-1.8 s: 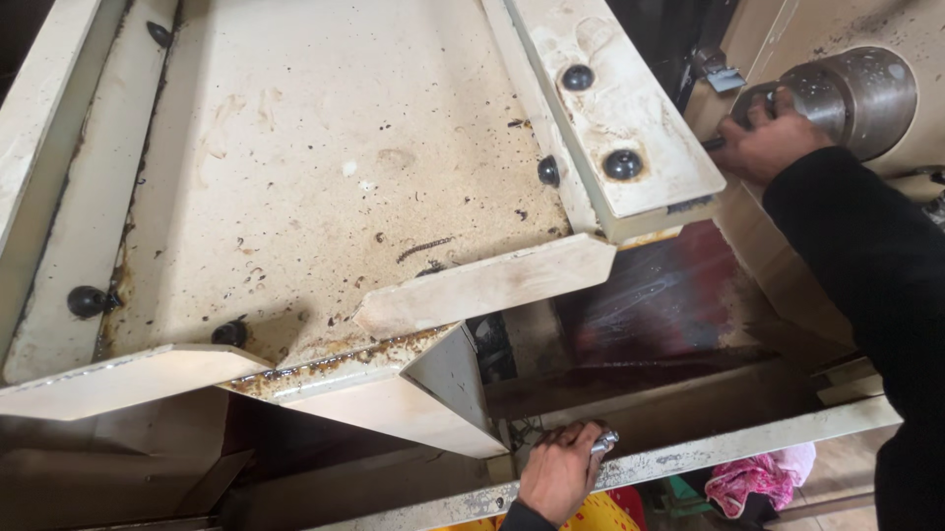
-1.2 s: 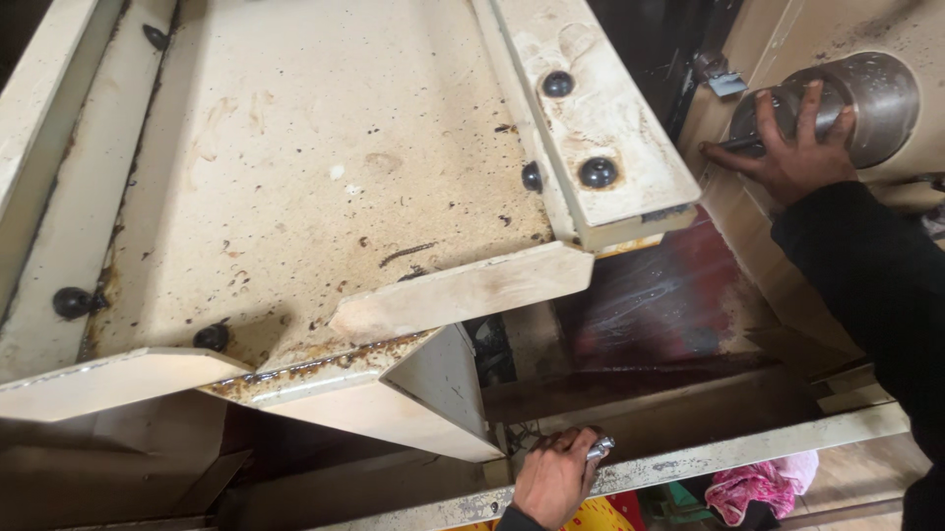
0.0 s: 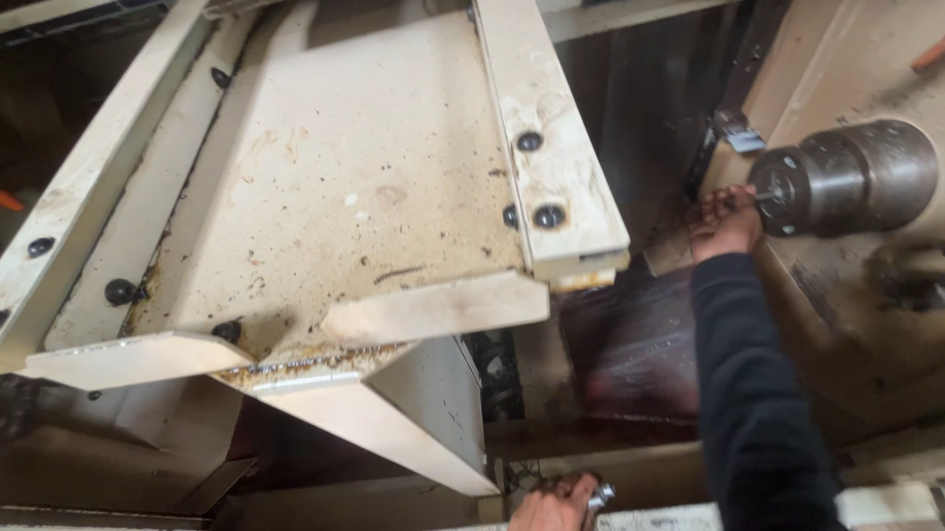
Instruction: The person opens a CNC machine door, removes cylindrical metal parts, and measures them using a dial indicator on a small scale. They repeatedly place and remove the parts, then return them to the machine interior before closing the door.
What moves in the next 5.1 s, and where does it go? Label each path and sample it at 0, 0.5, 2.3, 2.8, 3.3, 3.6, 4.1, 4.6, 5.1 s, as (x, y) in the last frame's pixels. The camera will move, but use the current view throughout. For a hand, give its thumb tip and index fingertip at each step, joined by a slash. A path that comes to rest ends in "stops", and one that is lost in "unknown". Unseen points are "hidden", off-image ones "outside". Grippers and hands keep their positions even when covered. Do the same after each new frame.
left cream sliding machine door with handle: hidden hidden outside outside outside outside outside (49, 473) (135, 494)
right cream sliding machine door with handle: hidden hidden hidden hidden (556, 430) (591, 410) (633, 360) (695, 386) (703, 387)
shiny steel rod: (598, 499) hidden outside outside outside outside outside outside outside
left hand: (591, 492)/(595, 479) (611, 460)/(602, 456) outside outside outside outside outside outside outside
right hand: (754, 168)/(737, 176) (603, 165)/(592, 181) unknown

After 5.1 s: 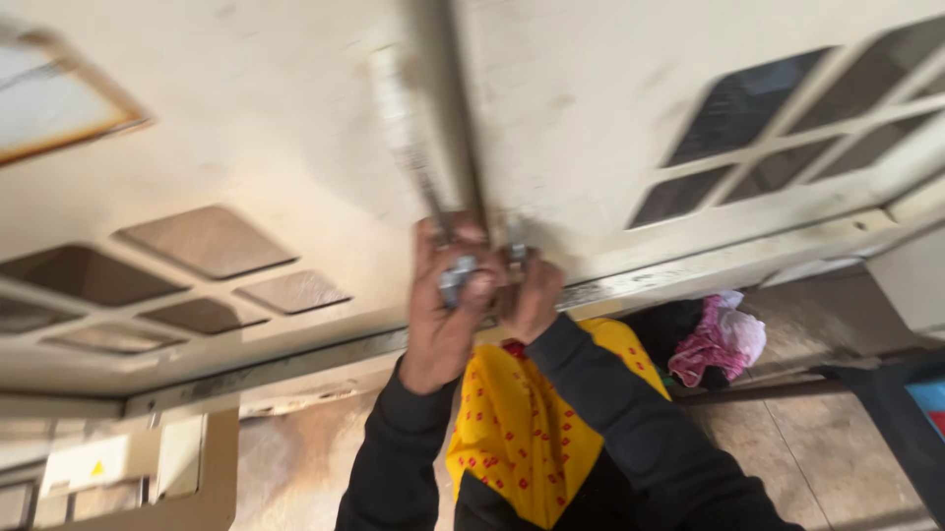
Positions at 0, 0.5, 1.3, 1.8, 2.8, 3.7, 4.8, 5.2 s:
left cream sliding machine door with handle: (214, 207) (247, 257) stops
right cream sliding machine door with handle: (694, 133) (648, 176) stops
shiny steel rod: (453, 283) (503, 411) (536, 413) (534, 413) (540, 423) (556, 439) (534, 434) (539, 458)
shiny steel rod: (465, 273) (526, 422) (587, 425) (584, 433) (584, 429) (609, 426) (570, 419) (549, 444)
left hand: (491, 275)/(496, 273) (510, 398)/(519, 391) (519, 398)/(542, 381) (523, 407)/(551, 392) (530, 424)/(560, 394) (547, 440)/(566, 406) (533, 432)/(552, 418) (530, 432)/(556, 418)
right hand: (492, 263)/(508, 239) (518, 424)/(512, 404) (596, 450)/(581, 399) (606, 458)/(591, 420) (612, 451)/(593, 424) (627, 448)/(608, 411) (579, 444)/(567, 400) (556, 466)/(551, 438)

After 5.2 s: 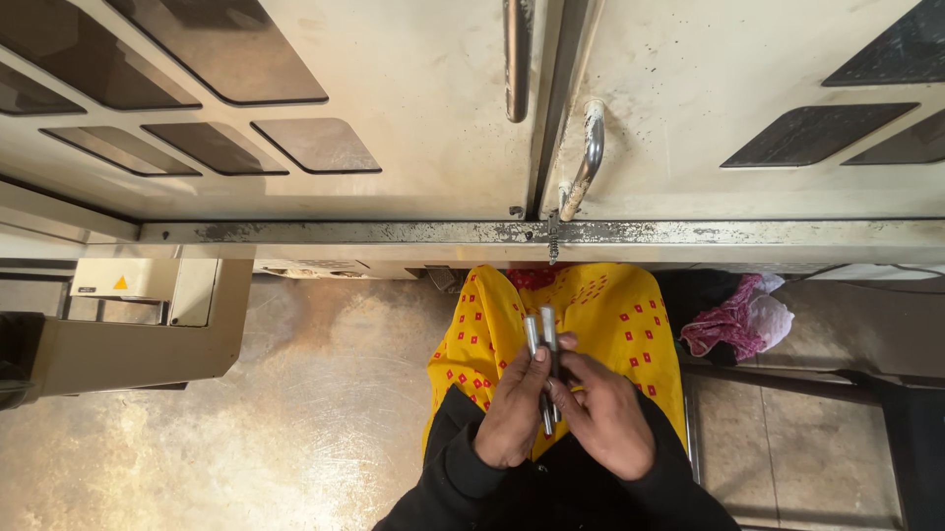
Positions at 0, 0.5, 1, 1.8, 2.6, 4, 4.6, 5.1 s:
shiny steel rod: (539, 372) (534, 362) (529, 358) (528, 355) (540, 368) (580, 333) (553, 348) (524, 337)
shiny steel rod: (552, 361) (590, 347) (573, 382) (567, 382) hidden outside outside outside
left hand: (537, 346)/(566, 340) (538, 362)/(557, 347) (522, 358)/(556, 352) (530, 368)/(559, 361) (519, 350)/(557, 379) (589, 314)/(602, 337) (568, 324)/(586, 348) (544, 317)/(566, 337)
right hand: (554, 384)/(555, 357) (589, 367)/(583, 344) (587, 412)/(589, 376) (584, 410)/(583, 382) (724, 401)/(707, 378) outside outside outside

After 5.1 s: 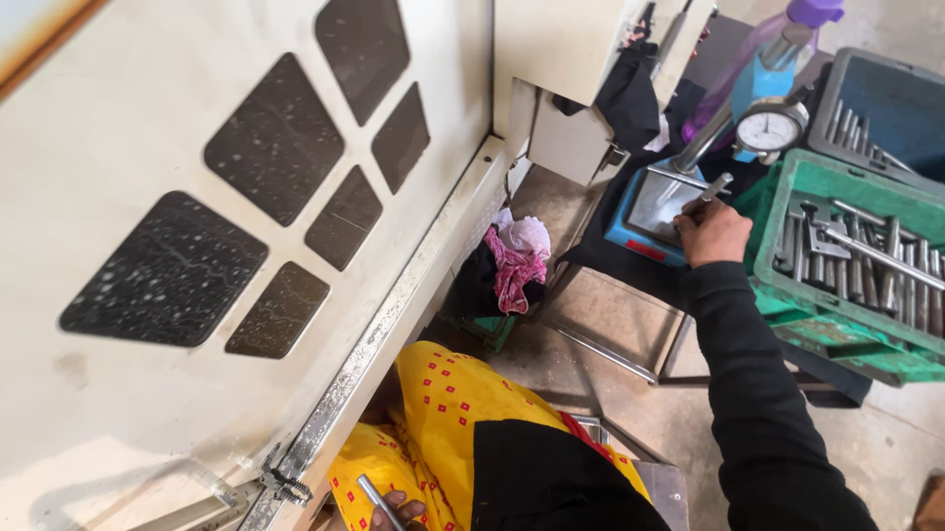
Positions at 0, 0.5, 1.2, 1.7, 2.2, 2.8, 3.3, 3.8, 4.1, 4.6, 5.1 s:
shiny steel rod: (384, 507) (393, 506) (404, 509) (406, 508) (407, 508) (456, 457) (464, 453) (469, 454) stops
shiny steel rod: (704, 198) (707, 188) (710, 179) (700, 196) (645, 249) (708, 219) (698, 225) (703, 225) (709, 214) (713, 197) (713, 191)
left hand: (378, 475)/(410, 460) (378, 479)/(410, 465) (388, 485)/(416, 475) (388, 482)/(416, 473) (388, 487)/(419, 477) (446, 444)/(471, 437) (457, 436)/(480, 433) (463, 435)/(486, 434) stops
right hand: (667, 205)/(681, 202) (668, 195)/(684, 192) (674, 191)/(686, 186) (663, 205)/(673, 205) (637, 246)/(648, 236) (697, 220)/(702, 218) (676, 237)/(691, 228) (673, 237)/(688, 236) (676, 225)/(691, 221) (677, 207)/(693, 203) (676, 201)/(693, 200)

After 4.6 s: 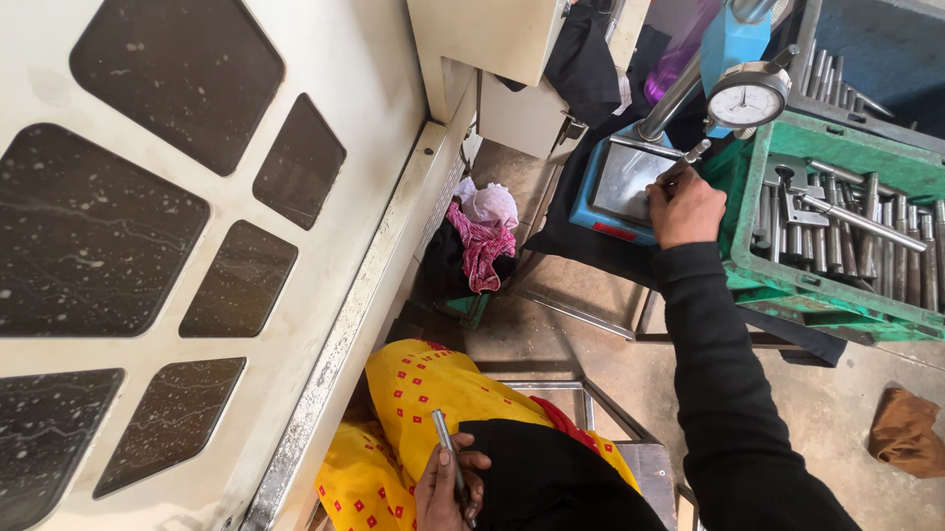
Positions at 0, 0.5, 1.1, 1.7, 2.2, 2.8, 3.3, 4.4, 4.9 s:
shiny steel rod: (453, 465) (453, 463) (452, 465) (448, 473) (447, 474) (446, 473) (454, 449) (657, 181) (667, 181)
shiny steel rod: (681, 165) (680, 157) (673, 175) (668, 173) (670, 155) (660, 170) (479, 459) (452, 495) (448, 500)
left hand: (442, 446)/(469, 439) (443, 446)/(469, 439) (442, 446)/(468, 438) (437, 453)/(464, 444) (436, 455)/(461, 446) (436, 455)/(459, 443) (427, 445)/(458, 424) (451, 467)/(463, 447) (444, 473)/(456, 453)
right hand: (643, 178)/(660, 173) (642, 172)/(660, 169) (636, 193)/(654, 190) (632, 188)/(645, 180) (634, 173)/(651, 168) (627, 183)/(644, 177) (472, 433)/(445, 418) (642, 187)/(656, 176) (629, 190)/(644, 181)

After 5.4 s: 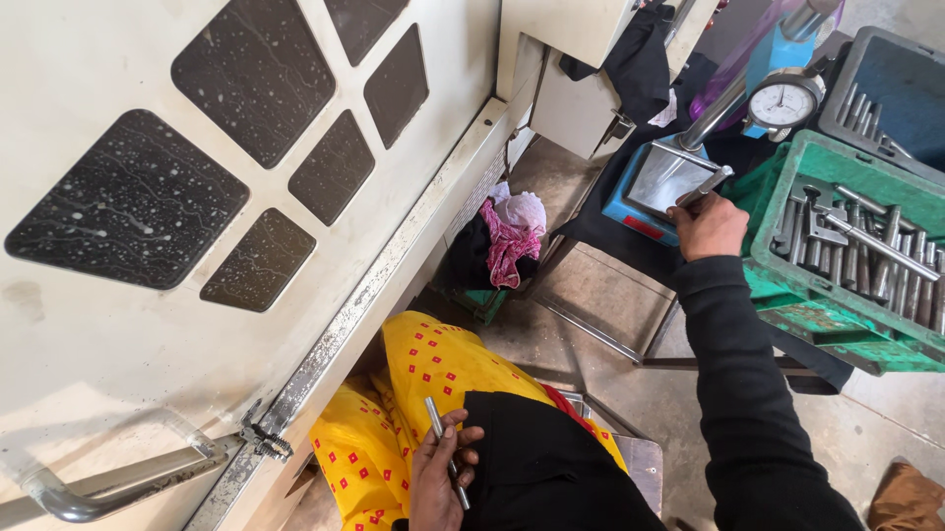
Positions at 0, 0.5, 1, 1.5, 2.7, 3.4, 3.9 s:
shiny steel rod: (698, 192) (706, 177) (710, 164) (710, 163) (624, 226) (625, 284) (488, 409)
shiny steel rod: (447, 453) (445, 455) (437, 457) (440, 458) (440, 447) (434, 442) (470, 401)
left hand: (449, 425)/(462, 413) (445, 425)/(458, 410) (441, 424)/(453, 408) (443, 422)/(455, 409) (434, 412)/(449, 401) (427, 412)/(441, 400) (446, 383)/(468, 371)
right hand: (662, 198)/(678, 193) (666, 183)/(685, 181) (668, 171)/(690, 170) (668, 166)/(690, 163) (605, 219)/(599, 222) (608, 278)/(598, 278) (496, 387)/(489, 388)

